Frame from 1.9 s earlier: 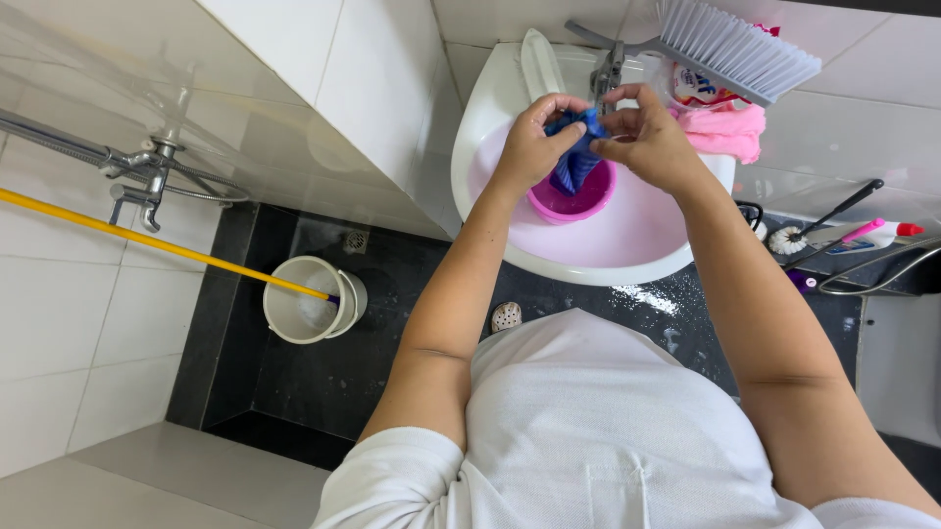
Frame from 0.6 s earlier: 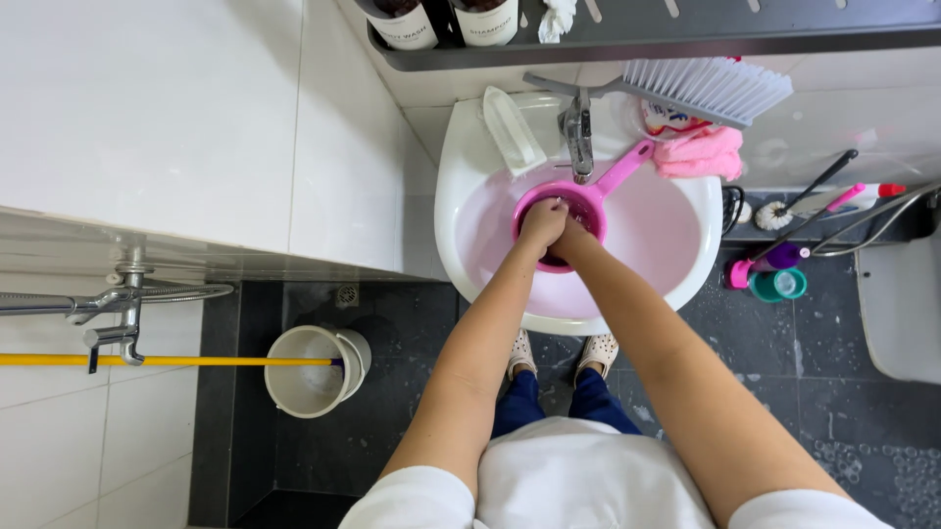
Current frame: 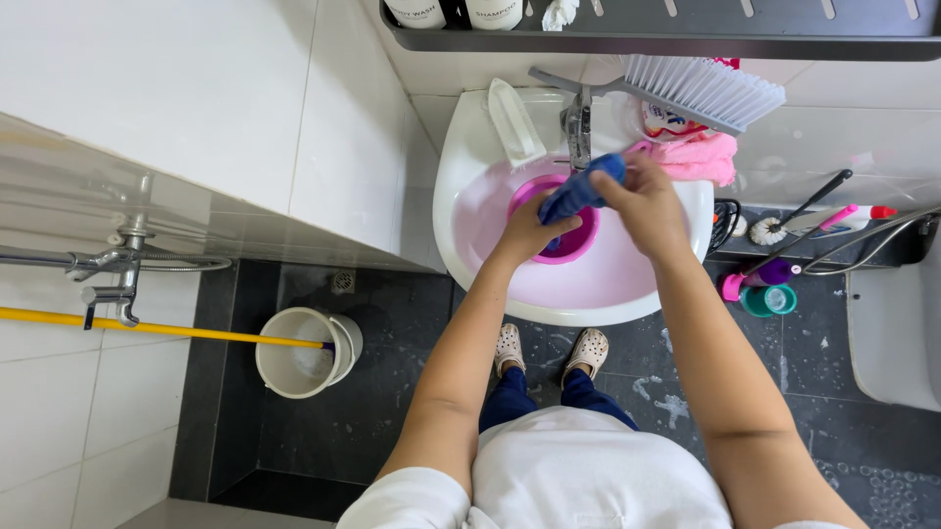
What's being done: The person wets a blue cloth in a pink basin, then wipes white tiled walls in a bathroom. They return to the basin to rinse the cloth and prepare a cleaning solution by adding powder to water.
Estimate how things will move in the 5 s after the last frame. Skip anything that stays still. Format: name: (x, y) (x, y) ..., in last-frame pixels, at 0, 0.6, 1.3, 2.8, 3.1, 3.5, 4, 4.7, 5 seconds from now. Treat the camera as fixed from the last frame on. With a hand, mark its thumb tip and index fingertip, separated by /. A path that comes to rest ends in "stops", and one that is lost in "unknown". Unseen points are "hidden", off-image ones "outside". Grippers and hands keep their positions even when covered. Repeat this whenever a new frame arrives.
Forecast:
blue striped cloth: (579, 191) (558, 208) (559, 234) (553, 237) (627, 192) (647, 236) (668, 242) (676, 256) (681, 259)
left hand: (578, 223)/(567, 191) (570, 202)/(554, 189) (553, 196)/(554, 208) (555, 193)/(561, 183) (592, 222)/(586, 203) (674, 252)/(652, 226) (683, 219)/(682, 220) (682, 207)/(674, 195) (656, 199)/(655, 201)
right hand: (588, 184)/(585, 179) (586, 192)/(570, 197) (565, 189)/(552, 203) (565, 217)/(559, 205) (678, 175)/(681, 168) (677, 209)/(633, 219) (678, 214)/(658, 210) (694, 191)/(662, 202) (677, 199)/(656, 217)

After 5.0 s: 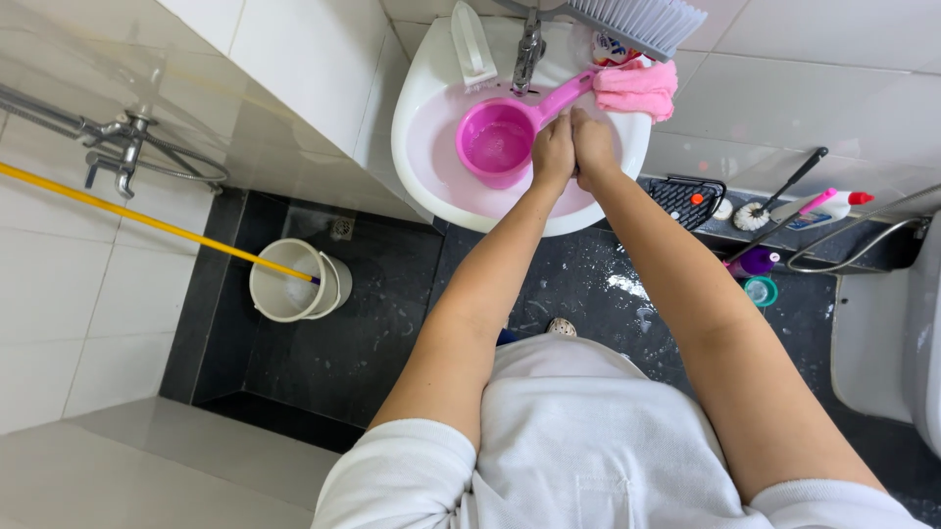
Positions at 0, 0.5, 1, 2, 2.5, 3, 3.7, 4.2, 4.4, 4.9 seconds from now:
blue striped cloth: (581, 166) (587, 167) (594, 169) (652, 239) (643, 248) (635, 241) (604, 191) (514, 150) (489, 143) (464, 127)
left hand: (564, 109)/(573, 119) (546, 121)/(558, 136) (589, 158)/(590, 149) (639, 212)/(646, 204) (653, 225)/(647, 216) (630, 207)/(627, 193) (567, 185)/(563, 187) (461, 142)/(505, 164) (439, 123)/(456, 123) (447, 112)/(450, 97)
right hand: (578, 107)/(562, 126) (560, 119)/(545, 136) (596, 168)/(606, 142) (677, 236)/(707, 205) (658, 266)/(688, 251) (653, 247)/(667, 254) (627, 187)/(628, 185) (507, 134)/(507, 131) (515, 137)/(514, 134) (466, 124)/(470, 116)

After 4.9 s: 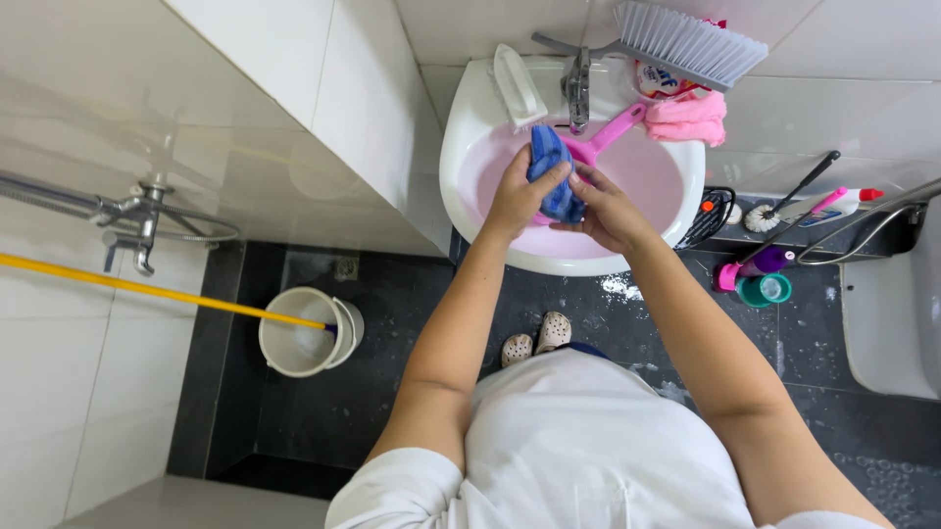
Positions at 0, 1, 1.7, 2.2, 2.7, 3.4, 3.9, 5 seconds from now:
blue striped cloth: (553, 173) (476, 117) (470, 125) stops
pink plastic water dipper: (573, 159) (550, 171) (556, 178) (583, 199) (603, 189) (615, 158) (569, 187) (571, 183)
left hand: (562, 166)/(557, 149) (490, 135)/(485, 105) (532, 179)/(524, 134) (543, 193)/(556, 165) (567, 191)/(571, 191) (577, 176)/(579, 164) (540, 164)/(546, 141) (638, 117)/(644, 102)
right hand: (576, 175)/(564, 163) (535, 182)/(538, 172) (564, 207)/(564, 190) (605, 186)/(613, 195) (604, 188)/(614, 195) (591, 202)/(602, 199) (579, 213)/(588, 230) (712, 117)/(712, 112)

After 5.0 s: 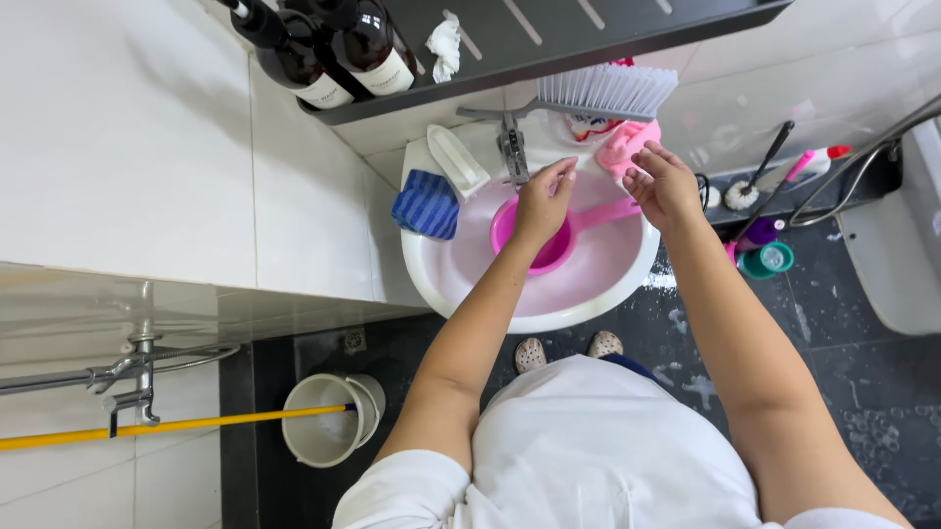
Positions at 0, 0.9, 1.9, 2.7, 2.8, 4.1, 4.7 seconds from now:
gray long-handled brush with white bristles: (597, 96) (596, 92) (586, 137) (485, 195) (480, 186) (436, 169) (448, 167)
white scrub brush: (457, 160) (457, 160) (457, 160) (457, 160) (457, 160) (472, 246) (466, 281)
left hand: (573, 174)/(575, 158) (620, 164)/(612, 153) (573, 187)/(563, 166) (440, 241)/(422, 219) (438, 242)/(420, 224) (416, 218)/(407, 208) (454, 255)/(449, 239)
right hand: (646, 151)/(646, 143) (648, 106)/(645, 92) (656, 156)/(653, 138) (539, 191)/(531, 191) (530, 175)/(523, 176) (490, 259)/(488, 253) (478, 292)/(481, 276)

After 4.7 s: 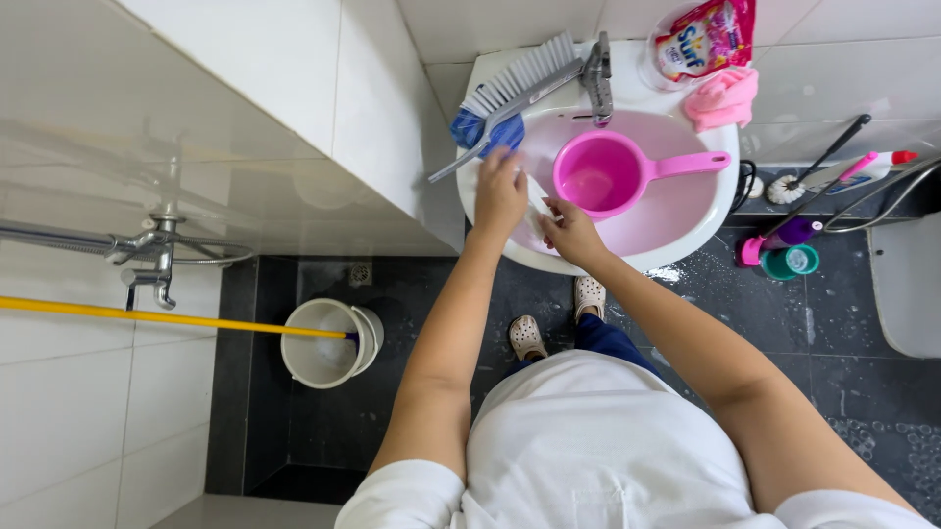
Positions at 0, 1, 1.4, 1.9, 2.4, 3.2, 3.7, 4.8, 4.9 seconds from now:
white scrub brush: (537, 200) (558, 196) stops
pink Surf detergent sachet: (704, 40) (704, 40) (704, 40) (716, 39) (707, 37) (599, 131) (599, 128) (634, 136) (636, 134)
chrome faucet lever: (597, 65) (606, 62) (618, 49) stops
left hand: (525, 172)/(522, 154) (600, 152)/(600, 146) (603, 136)/(608, 131) (607, 130)/(612, 132) (604, 147)/(605, 139) (569, 144)/(571, 145) (566, 148)/(567, 143) (622, 151)/(618, 144) (623, 150)/(621, 144)
right hand: (540, 217)/(544, 202) (622, 75)/(613, 65) (655, 64)/(647, 56) (748, 31)/(766, 24) (722, 29)/(733, 31) (597, 161)/(594, 156) (598, 159)/(598, 148) (630, 163)/(629, 157) (632, 162)/(631, 157)

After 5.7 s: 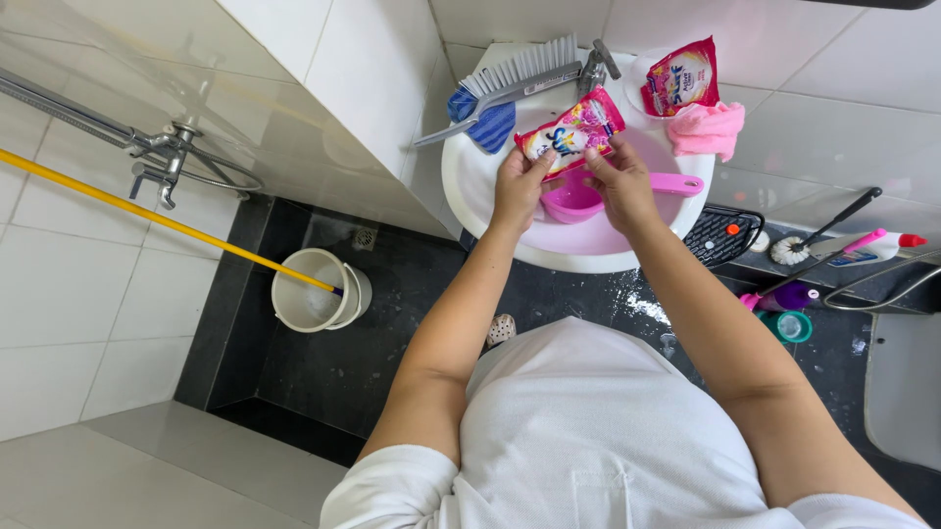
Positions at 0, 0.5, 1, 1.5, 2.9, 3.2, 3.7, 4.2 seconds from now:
left hand: (550, 152)/(551, 142) (544, 146)/(540, 140) (548, 146)/(538, 135) (545, 148)/(536, 137) (554, 150)/(550, 146) (563, 148)/(554, 147) (570, 149)/(560, 143) (570, 160)/(559, 144)
right hand: (594, 150)/(593, 139) (595, 139)/(596, 128) (604, 171)/(605, 151) (604, 169)/(608, 150) (572, 183)/(572, 171) (583, 160)/(591, 128) (571, 163)/(568, 151) (586, 158)/(583, 151)

